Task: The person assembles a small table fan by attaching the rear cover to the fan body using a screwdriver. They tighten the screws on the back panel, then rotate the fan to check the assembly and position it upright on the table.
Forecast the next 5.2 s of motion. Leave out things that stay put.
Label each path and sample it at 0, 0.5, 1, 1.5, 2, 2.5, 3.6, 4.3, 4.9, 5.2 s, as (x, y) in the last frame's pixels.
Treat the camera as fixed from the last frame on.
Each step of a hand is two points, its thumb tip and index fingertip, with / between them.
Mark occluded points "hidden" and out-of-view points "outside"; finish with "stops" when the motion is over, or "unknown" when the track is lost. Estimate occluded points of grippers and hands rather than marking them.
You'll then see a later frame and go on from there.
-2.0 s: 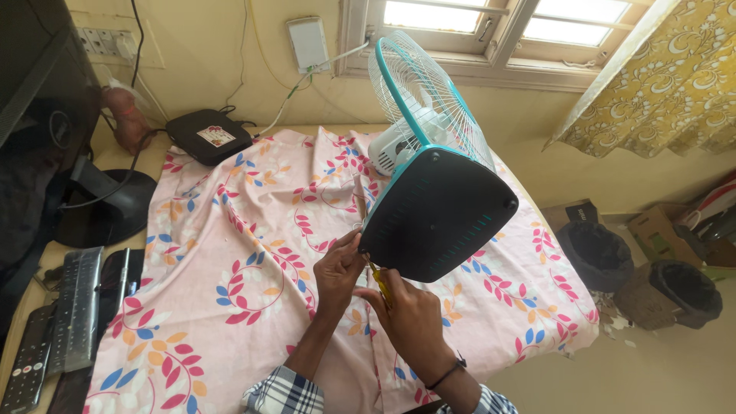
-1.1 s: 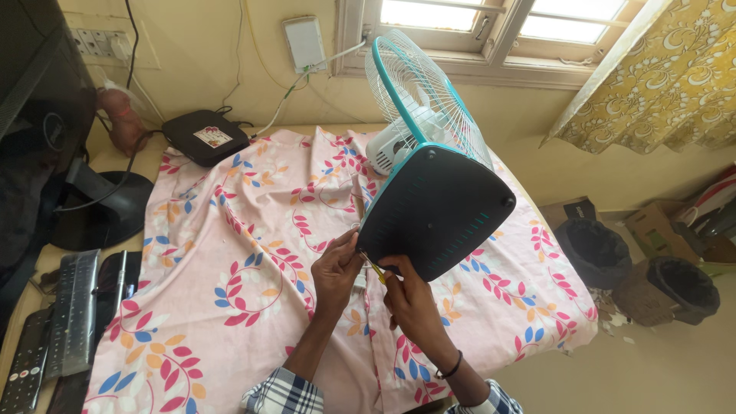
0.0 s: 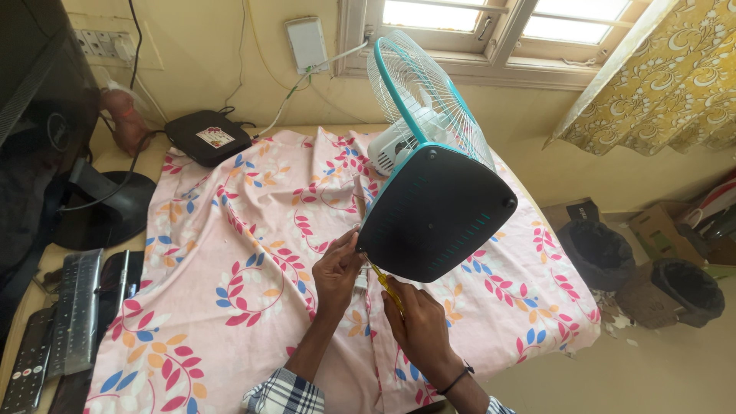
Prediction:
yellow-handled screwdriver: (385, 285) (376, 272) (373, 269) (372, 267) (385, 277) (391, 283) (372, 269) (374, 272) (371, 268) (376, 273)
right hand: (384, 298)/(389, 280) (379, 293)/(381, 270) (376, 285)/(379, 268) (377, 283)/(377, 266) (377, 279)/(372, 261) (389, 289)/(395, 280) (379, 289)/(376, 269) (373, 283)/(373, 269) (378, 280)/(370, 262) (378, 279)/(373, 268)

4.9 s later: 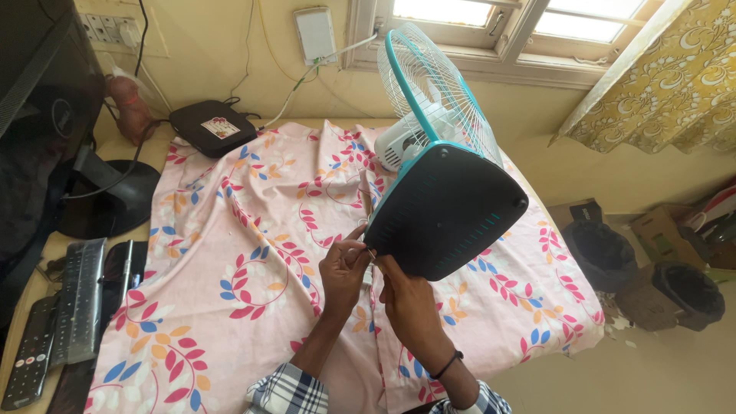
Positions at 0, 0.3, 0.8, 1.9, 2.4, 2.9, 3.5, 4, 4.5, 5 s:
teal and white table fan with black base: (443, 162) (443, 162) (442, 161) (443, 160) (441, 159) (435, 155) (431, 155) (430, 156) stops
yellow-handled screwdriver: (377, 263) (382, 269) (400, 283) (376, 270) (389, 273) (413, 300) (456, 270) (456, 270) (471, 273) (471, 273)
left hand: (370, 252)/(363, 244) (370, 251)/(362, 244) (369, 251)/(362, 240) (369, 250)/(364, 241) (366, 248)/(360, 238) (355, 242)/(346, 232) (343, 238)/(333, 228) (343, 240)/(334, 232) (341, 242)/(335, 237) (327, 240)/(327, 235)
right hand: (384, 276)/(376, 257) (384, 275)/(379, 263) (401, 292)/(403, 277) (380, 290)/(384, 269) (400, 276)/(386, 266) (415, 307)/(409, 296) (454, 276)/(458, 268) (447, 264)/(451, 254) (423, 254)/(437, 229) (420, 254)/(435, 231)

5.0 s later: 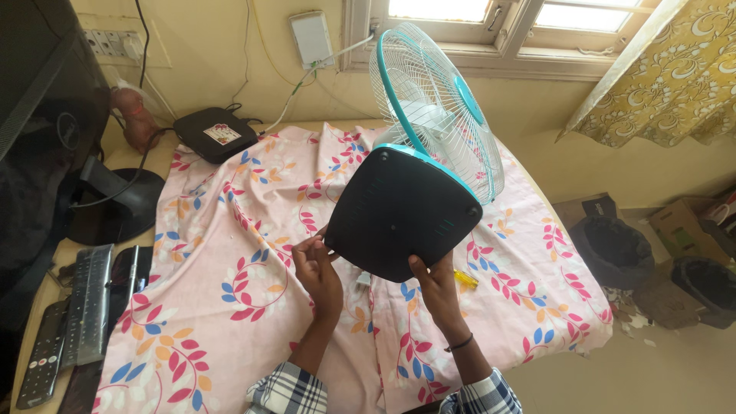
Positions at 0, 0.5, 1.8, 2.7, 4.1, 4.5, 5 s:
small metal screw: (331, 252) hidden (314, 267) hidden (316, 263) (313, 267) (309, 271)
left hand: (319, 243)/(320, 239) (319, 242)/(322, 242) (322, 258)/(316, 254) (317, 257)/(317, 256) (323, 259)/(312, 249) (320, 260)/(312, 252) (320, 258)/(308, 255)
right hand: (412, 255)/(428, 232) (407, 261)/(423, 236) (391, 271)/(409, 238) (380, 281)/(400, 248) (380, 284)/(400, 254) stops

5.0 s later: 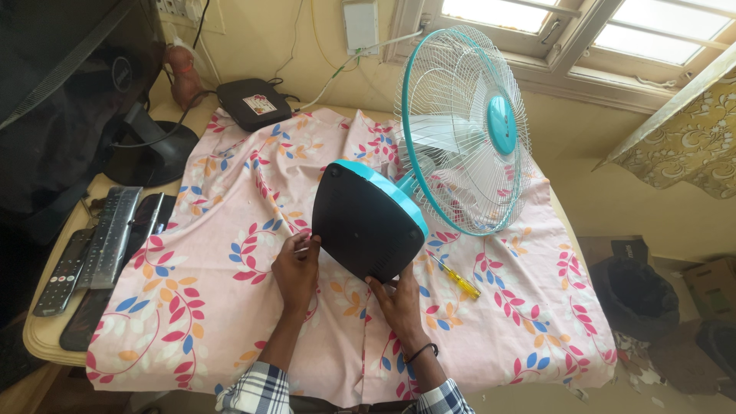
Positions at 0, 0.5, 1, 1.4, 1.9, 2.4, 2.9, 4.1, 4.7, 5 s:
teal and white table fan with black base: (420, 169) (415, 167) (418, 168) (418, 168) (421, 169) (432, 146) (436, 148) (435, 151) stops
yellow-handled screwdriver: (457, 279) (448, 273) (442, 278) (438, 294) (349, 297) (364, 261) (354, 253) (342, 243) (343, 238) (348, 236)
left hand: (317, 239)/(307, 234) (323, 250)/(310, 230) (304, 228)/(322, 223) (332, 252)/(325, 218) (342, 247)/(333, 212) (371, 217)/(351, 178) (374, 220)/(362, 187) (376, 222)/(362, 190) stops
right hand: (368, 279)/(392, 251) (451, 282)/(463, 267) (449, 289)/(454, 280) (436, 307)/(443, 296) (350, 303)/(357, 292) (367, 270)/(373, 255) (360, 266)/(364, 249) (346, 261)/(352, 249) (356, 268)/(353, 238) (346, 246)/(361, 242)

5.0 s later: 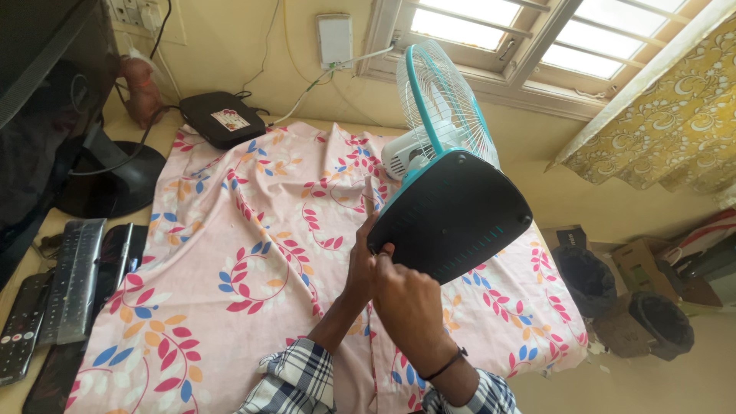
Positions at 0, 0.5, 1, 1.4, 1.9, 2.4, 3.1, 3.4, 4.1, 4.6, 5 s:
yellow-handled screwdriver: (377, 258) (382, 263) (377, 261) (381, 267) (385, 275) (396, 287) (382, 270) (376, 265) (379, 282) (395, 289) (391, 293)
right hand: (371, 267)/(384, 262) (391, 283)/(391, 270) (380, 285)/(384, 262) (389, 293)/(387, 258) (394, 275)/(389, 269) (392, 296)/(391, 274) (387, 299)/(384, 270) (383, 300)/(383, 266) (393, 285)/(379, 274) (395, 298)/(392, 275) (388, 301)/(386, 273)

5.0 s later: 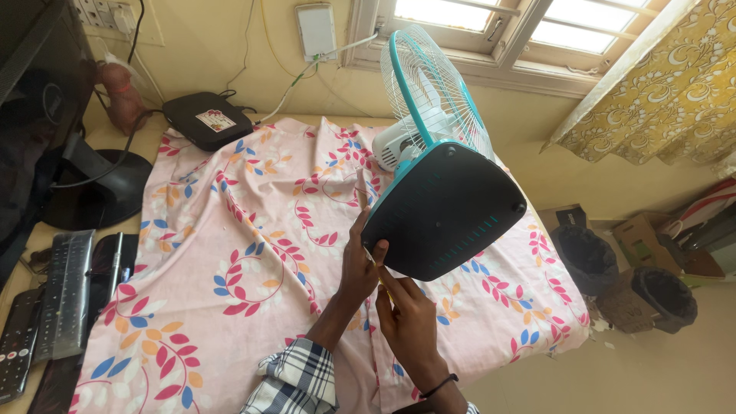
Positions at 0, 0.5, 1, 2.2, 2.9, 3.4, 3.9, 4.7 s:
yellow-handled screwdriver: (384, 284) (374, 263) (377, 272) (378, 269) (374, 276) (385, 281) (386, 285) (378, 279)
right hand: (382, 292)/(378, 264) (380, 295)/(378, 258) (381, 276)/(372, 267) (383, 292)/(378, 261) (378, 280)/(369, 272) (390, 292)/(381, 273) (383, 291)/(382, 269) (386, 277)/(375, 274)

